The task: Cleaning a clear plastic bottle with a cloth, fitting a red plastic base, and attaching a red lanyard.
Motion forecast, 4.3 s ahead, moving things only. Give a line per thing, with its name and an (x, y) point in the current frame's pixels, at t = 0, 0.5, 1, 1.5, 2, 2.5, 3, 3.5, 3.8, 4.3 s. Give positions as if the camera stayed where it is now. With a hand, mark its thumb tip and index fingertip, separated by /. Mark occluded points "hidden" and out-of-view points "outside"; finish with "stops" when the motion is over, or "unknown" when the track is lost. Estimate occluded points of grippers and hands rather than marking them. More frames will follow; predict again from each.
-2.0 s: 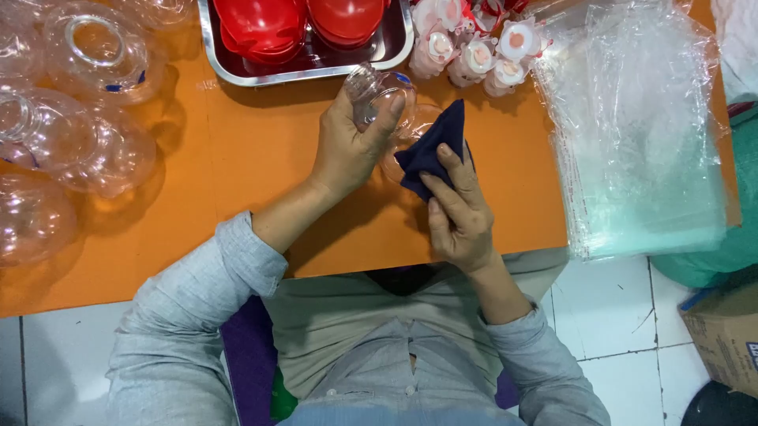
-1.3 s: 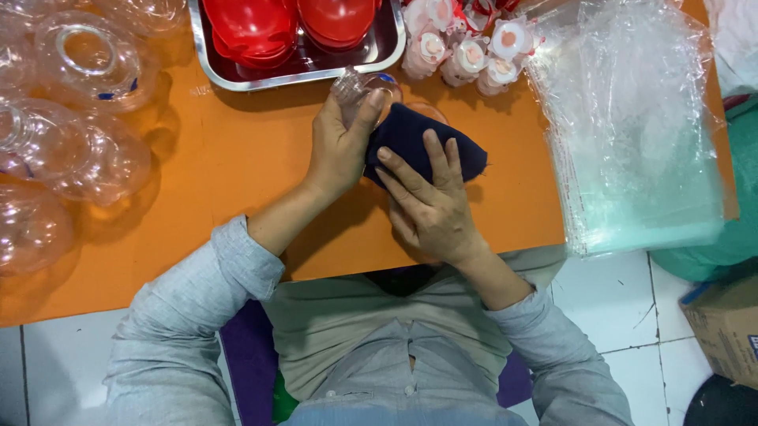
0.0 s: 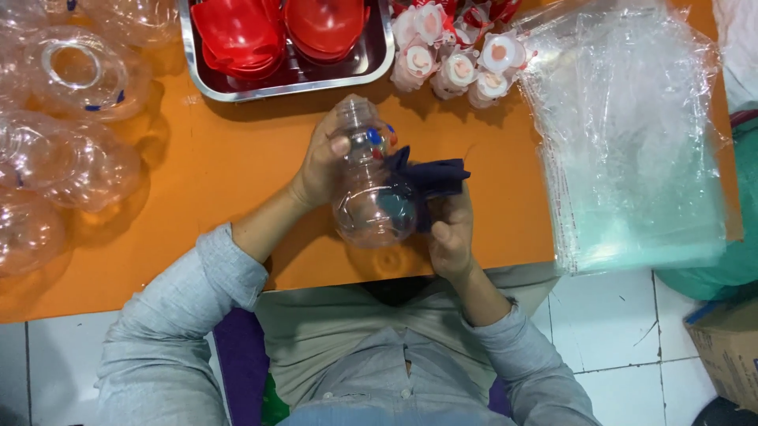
clear snowman-shaped plastic bottle: (371, 178) (374, 178) (384, 176) (398, 181) (410, 187) (384, 231) (396, 216) (427, 211) (419, 179) (397, 179)
dark blue cloth: (424, 181) (401, 212) (421, 192) (435, 192) (462, 173) (418, 170) (488, 152) (456, 183) (451, 138) (423, 166)
left hand: (341, 139)/(372, 119) (385, 173)/(386, 126) (389, 164)/(396, 121) (394, 152)/(417, 114) (423, 210)/(425, 117) (409, 211)/(407, 110) (421, 232)/(378, 95) (424, 246)/(396, 112) (416, 218)/(406, 120) (420, 239)/(413, 114)
right hand: (436, 226)/(435, 171) (429, 250)/(415, 183) (420, 202)/(421, 178) (430, 185)/(410, 202) (473, 168)/(440, 171) (400, 216)/(387, 172) (402, 196)/(398, 176) (461, 160)/(439, 158) (474, 154)/(450, 142) (421, 202)/(431, 156)

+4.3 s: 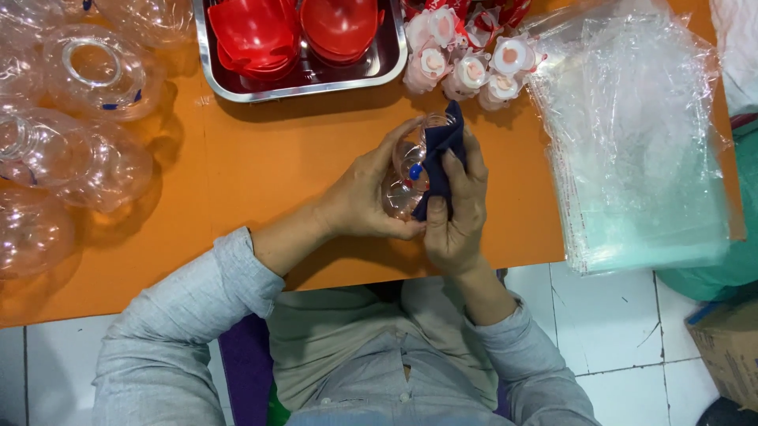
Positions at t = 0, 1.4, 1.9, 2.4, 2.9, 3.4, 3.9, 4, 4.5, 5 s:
clear snowman-shaped plastic bottle: (415, 173) (420, 179) (422, 164) (420, 184) (410, 156) (416, 163) (412, 151) (416, 154) (410, 144) (423, 135)
dark blue cloth: (441, 160) (447, 139) (451, 155) (459, 143) (442, 168) (443, 167) (434, 188) (441, 188) (429, 171) (428, 167)
left hand: (437, 232)/(431, 108) (430, 224)/(419, 117) (428, 186)/(416, 112) (430, 230)/(427, 127) (422, 212)/(408, 102) (420, 221)/(415, 110) (417, 220)/(408, 103) (413, 222)/(408, 104) (436, 203)/(366, 83) (415, 180)/(362, 90)
right hand: (438, 196)/(448, 149) (470, 170)/(450, 146) (476, 176)/(438, 172) (481, 185)/(454, 152) (408, 234)/(436, 174) (452, 186)/(436, 159) (394, 245)/(431, 176) (400, 251)/(437, 179) (401, 249)/(426, 169) (388, 243)/(405, 168)

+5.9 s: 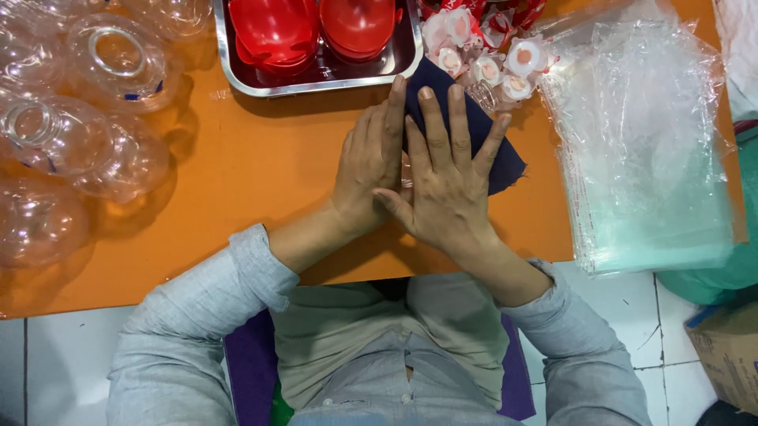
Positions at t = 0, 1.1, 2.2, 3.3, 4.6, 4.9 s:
clear snowman-shaped plastic bottle: (456, 112) (442, 146) (458, 169) (441, 154) (433, 166) (427, 167)
dark blue cloth: (462, 128) (478, 155) (440, 145) (470, 145) (475, 150) (467, 158)
left hand: (421, 139)/(395, 89) (446, 207)/(411, 81) (447, 231)/(423, 94) (445, 210)/(415, 90) (434, 212)/(424, 105) (430, 220)/(426, 90)
right hand: (367, 192)/(407, 113) (497, 176)/(474, 152) (485, 177)/(469, 153) (439, 165)/(508, 128) (436, 147)/(474, 117) (428, 172)/(467, 117)

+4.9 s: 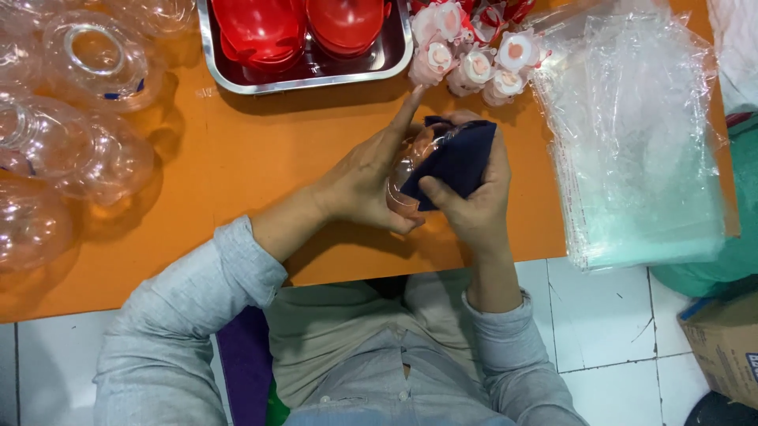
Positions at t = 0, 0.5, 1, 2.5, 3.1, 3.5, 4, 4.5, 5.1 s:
clear snowman-shaped plastic bottle: (417, 168) (423, 172) (415, 159) (431, 134) (435, 130) (422, 121) (433, 136) (442, 159) (438, 133)
dark blue cloth: (457, 160) (481, 161) (468, 151) (437, 169) (434, 162) (435, 176) (482, 168) (494, 152) (448, 166)
left hand: (422, 221)/(414, 90) (427, 234)/(417, 87) (427, 223)/(412, 79) (415, 201)/(422, 93) (409, 197)/(416, 111) (418, 167)/(417, 112) (433, 217)/(430, 136) (441, 230)/(436, 157) (412, 197)/(419, 108)
right hand: (418, 174)/(456, 118) (480, 153)/(447, 144) (461, 141)/(427, 147) (418, 191)/(464, 146) (446, 162)/(467, 116) (399, 194)/(460, 148) (498, 176)/(465, 139) (487, 174)/(477, 173) (416, 175)/(455, 138)

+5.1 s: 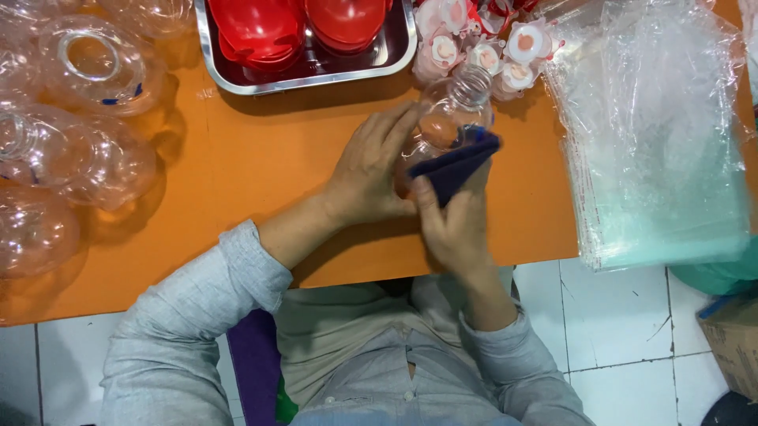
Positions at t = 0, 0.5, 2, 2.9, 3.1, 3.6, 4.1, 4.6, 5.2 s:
clear snowman-shaped plastic bottle: (447, 130) (447, 131) (465, 147) (432, 186) (436, 209) (436, 191) (431, 154) (423, 157) (412, 173)
dark blue cloth: (456, 166) (485, 155) (482, 167) (482, 185) (474, 167) (475, 192) (463, 191) (459, 199) (453, 169)
left hand: (419, 196)/(426, 104) (418, 194)/(425, 112) (449, 227)/(446, 119) (450, 220)/(438, 138) (447, 253)/(449, 161) (460, 244)/(434, 140) (462, 185)/(421, 99) (447, 186)/(406, 100) (430, 208)/(399, 120)
right hand: (422, 176)/(464, 136) (447, 168)/(460, 134) (537, 161)/(481, 122) (469, 190)/(440, 209) (481, 167)/(445, 188) (468, 160)/(430, 164) (472, 145)/(436, 146) (472, 127)/(429, 141) (461, 137)/(422, 131)

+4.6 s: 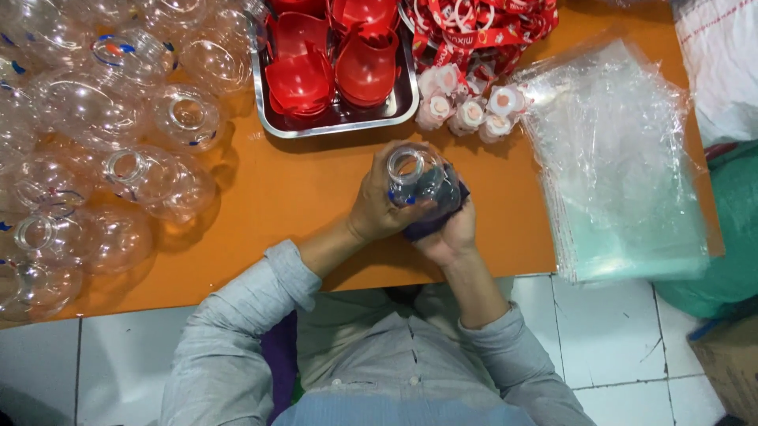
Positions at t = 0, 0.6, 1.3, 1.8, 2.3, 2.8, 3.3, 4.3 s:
clear snowman-shaped plastic bottle: (419, 183) (412, 195) (398, 164) (402, 173) (314, 166) stops
dark blue cloth: (441, 209) (435, 195) (416, 176) (434, 165) (387, 172) (379, 185) (374, 123) (423, 186)
left hand: (436, 204)/(407, 143) (424, 220)/(401, 157) (416, 179)/(386, 128) (424, 197)/(388, 135) (342, 178)/(293, 132) (342, 190)/(284, 124) (303, 136)/(289, 101) (396, 115)/(384, 85)
right hand: (455, 162)/(424, 172) (448, 169)/(419, 164) (442, 156)/(409, 161) (445, 163)/(416, 164) (406, 178)/(395, 174) (388, 160)/(376, 180) (375, 135)/(381, 122) (396, 82)/(410, 61)

